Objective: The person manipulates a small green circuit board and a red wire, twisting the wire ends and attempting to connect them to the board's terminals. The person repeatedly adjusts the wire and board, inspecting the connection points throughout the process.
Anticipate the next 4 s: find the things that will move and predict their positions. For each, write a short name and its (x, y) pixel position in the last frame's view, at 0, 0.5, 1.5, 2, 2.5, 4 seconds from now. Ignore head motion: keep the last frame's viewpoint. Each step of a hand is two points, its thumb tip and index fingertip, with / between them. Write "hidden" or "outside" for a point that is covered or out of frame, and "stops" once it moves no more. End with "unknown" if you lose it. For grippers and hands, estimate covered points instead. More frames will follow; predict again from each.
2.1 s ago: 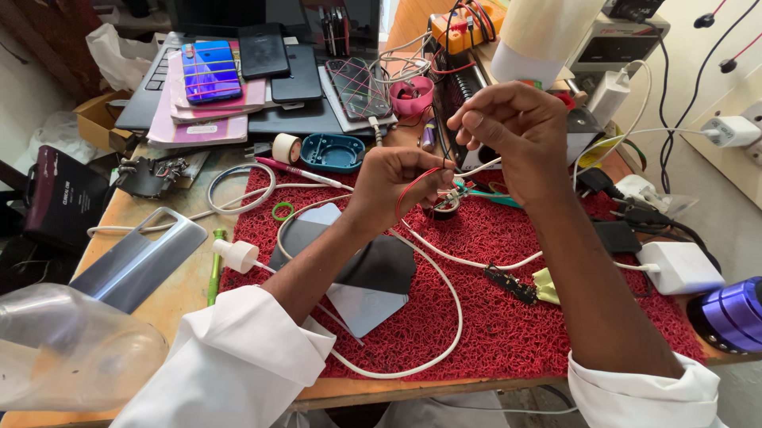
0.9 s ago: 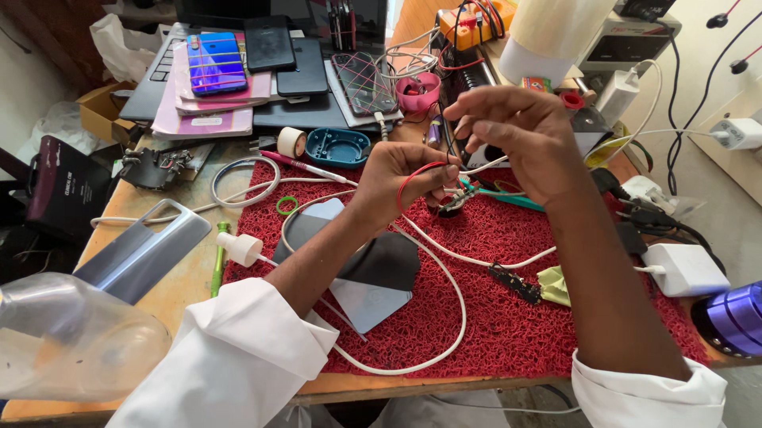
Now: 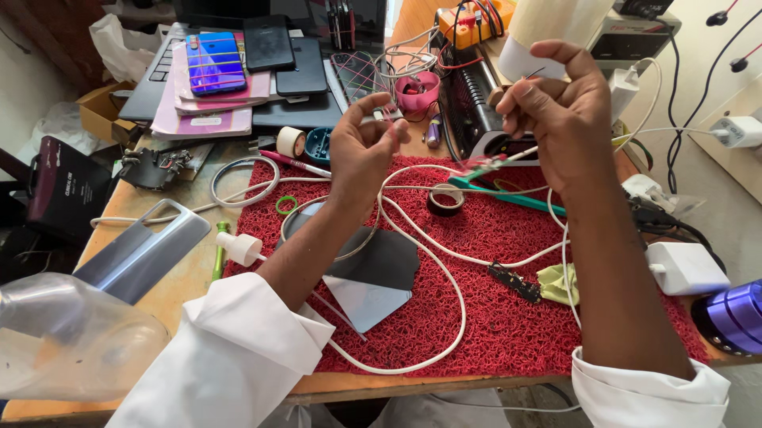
small green circuit board: (486, 168) (490, 189) (470, 199) (483, 238) stops
red wire with white connector: (458, 174) (401, 151) (439, 199) (445, 230) (445, 230) (441, 153)
left hand: (404, 124)/(393, 101) (395, 136)/(416, 120) (391, 138)/(385, 110) (413, 138)/(416, 131) (411, 150)/(413, 143) (429, 154)/(438, 141)
right hand: (520, 81)/(532, 51) (484, 117)/(487, 91) (468, 135)/(464, 108) (469, 185)/(462, 177) (457, 210)/(447, 199) (448, 161)/(446, 146)

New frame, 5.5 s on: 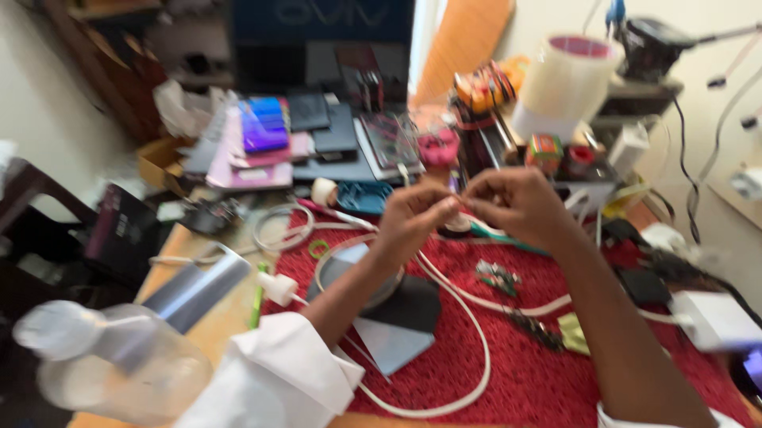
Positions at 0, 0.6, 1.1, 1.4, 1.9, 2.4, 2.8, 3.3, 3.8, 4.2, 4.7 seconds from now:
small green circuit board: (498, 278) (498, 278) (482, 251) (475, 249) (439, 156) (457, 135) (458, 117) (478, 94) (522, 60) (531, 57) (546, 52)
red wire with white connector: hidden hidden hidden hidden hidden (443, 171) (446, 165) (444, 143) (475, 129) (475, 133) (464, 117)
left hand: (452, 203)/(459, 203) (476, 262)/(478, 252) (464, 272)/(473, 249) (464, 263)/(482, 232) (450, 190)/(447, 167) (441, 179)/(442, 158) (435, 163)/(436, 147) (443, 171)/(450, 173) (459, 178)/(469, 157) (456, 191)/(461, 189) (423, 162)/(432, 158)
right hand: (468, 206)/(466, 199) (491, 209)/(489, 215) (467, 189)/(471, 201) (462, 193)/(469, 206) (458, 177)/(448, 171) (467, 163)/(460, 149) (472, 156)/(469, 133) (482, 137)/(485, 113) (513, 111)/(519, 92) (520, 109)/(529, 91) (534, 97)/(546, 81)

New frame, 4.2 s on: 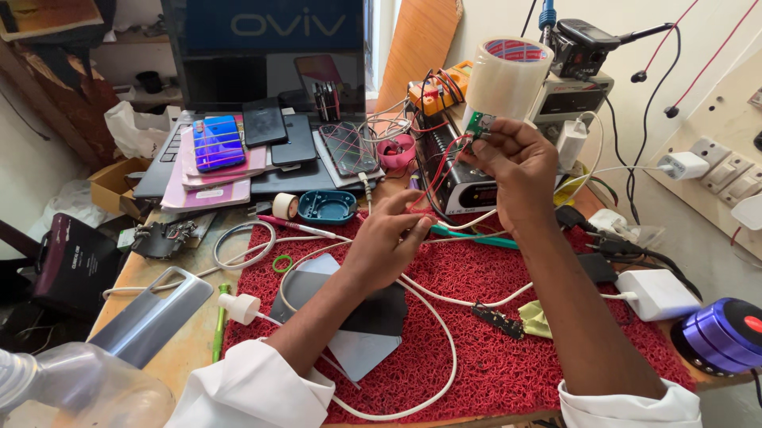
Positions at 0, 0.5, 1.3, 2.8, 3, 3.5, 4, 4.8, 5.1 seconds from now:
small green circuit board: (480, 124) (491, 118) (482, 130) (395, 185) (398, 184) (405, 185) (407, 209) (388, 201) (396, 205)
red wire with white connector: (441, 169) (429, 155) (414, 179) (395, 275) (397, 276) (400, 298) (403, 319) (405, 294) (409, 289)
left hand: (428, 222)/(433, 218) (396, 195)/(404, 190) (351, 170)/(362, 200) (394, 192)/(397, 169) (398, 195)/(398, 170) (410, 195)/(406, 167) (409, 212)/(414, 187) (403, 208)/(401, 181) (405, 217)/(404, 184)
right hand: (479, 144)/(486, 127) (491, 133)/(499, 118) (491, 135)/(491, 123) (419, 196)/(418, 184) (413, 198)/(416, 185) (418, 189)/(418, 185) (424, 210)/(422, 218) (431, 217)/(423, 208) (431, 201)/(418, 196)

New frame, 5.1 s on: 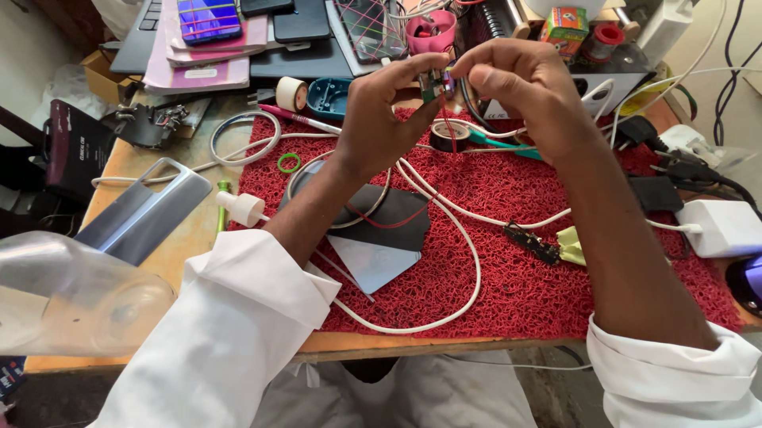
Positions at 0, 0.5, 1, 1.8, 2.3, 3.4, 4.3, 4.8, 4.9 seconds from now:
small green circuit board: (433, 84) (441, 87) (443, 95) (439, 84) (446, 91) (450, 103) (451, 112) (435, 85) (434, 84)
red wire with white connector: (438, 190) (435, 218) (524, 246) (509, 231) (513, 233) (465, 140) (462, 143) (466, 144) (469, 144)
left hand: (443, 103)/(445, 56) (444, 103)/(449, 58) (441, 114)/(451, 67) (451, 100)/(449, 55) (458, 105)/(462, 65) (454, 119)/(462, 79) (453, 129)/(463, 87) (452, 104)/(453, 59) (451, 104)/(452, 58)
right hand: (480, 76)/(462, 75) (452, 99)/(450, 92) (460, 98)/(451, 97) (463, 91)/(462, 87) (460, 97)/(461, 94) (463, 107)/(464, 103) (463, 116)/(464, 116) (485, 104)/(479, 91) (484, 98)/(483, 84)

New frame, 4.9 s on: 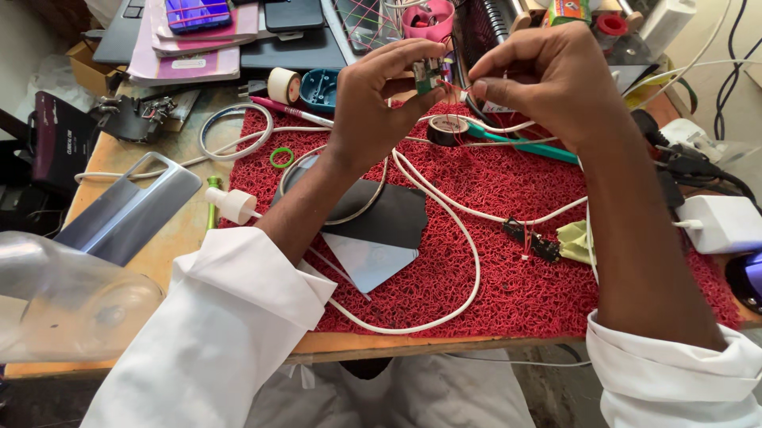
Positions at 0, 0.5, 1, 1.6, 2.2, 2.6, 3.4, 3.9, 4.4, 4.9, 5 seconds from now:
small green circuit board: (426, 75) (413, 63) (320, 4) (413, 58) (424, 71) (431, 81) (439, 82) (443, 97) (442, 93) (445, 104) (446, 105)
red wire with white connector: (462, 137) (456, 136) (507, 134) (415, 191) (433, 174) (436, 173) (445, 173) (458, 173) stops
left hand: (444, 95)/(445, 47) (433, 80)/(428, 35) (337, 8)/outside (427, 69)/(422, 25) (441, 86)/(439, 38) (438, 85)/(439, 44) (438, 92)/(445, 50) (450, 113)/(457, 71) (447, 110)/(454, 64) (446, 102)/(455, 68) (446, 102)/(455, 70)
right hand: (477, 90)/(477, 74) (474, 80)/(479, 71) (506, 105)/(506, 98) (465, 65)/(467, 58) (455, 67)/(457, 63) (455, 68)/(457, 70) (453, 76)/(453, 76) (457, 93)/(458, 91) (467, 101)/(461, 87) (463, 105)/(457, 93) (463, 108)/(457, 97)

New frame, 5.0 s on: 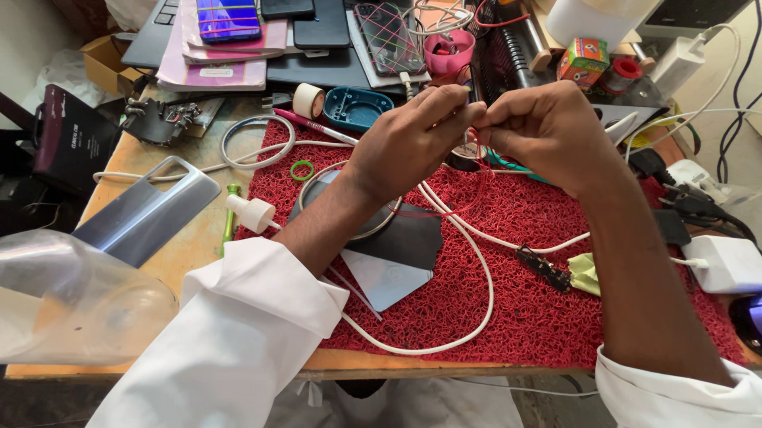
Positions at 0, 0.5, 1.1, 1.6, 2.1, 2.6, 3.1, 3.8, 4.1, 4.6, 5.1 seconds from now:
small green circuit board: (468, 133) (467, 123) (458, 103) (474, 100) (477, 105) (482, 101) (489, 115) (502, 116) (508, 110) (529, 97) hidden
red wire with white connector: (474, 200) (472, 197) (438, 183) (433, 134) (425, 128) (408, 132) (387, 106) (421, 93) (421, 104) (427, 99) (437, 109)
left hand: (468, 130)/(480, 101) (468, 135)/(480, 97) (465, 119)/(464, 80) (465, 116)/(461, 80) (459, 108)/(466, 91) (463, 107)/(473, 92) (436, 81)/(449, 86) (411, 58)/(425, 65) (407, 56)/(420, 68) (388, 41)/(399, 56) (407, 54)/(416, 72)
right hand: (482, 137)/(478, 126) (486, 131)/(483, 116) (488, 121)/(484, 91) (495, 114)/(483, 90) (472, 132)/(470, 76) (478, 109)/(472, 82) (502, 105)/(498, 77) (518, 100)/(513, 73) (524, 99)/(520, 74) (535, 92)/(533, 72) (537, 94)/(533, 79)

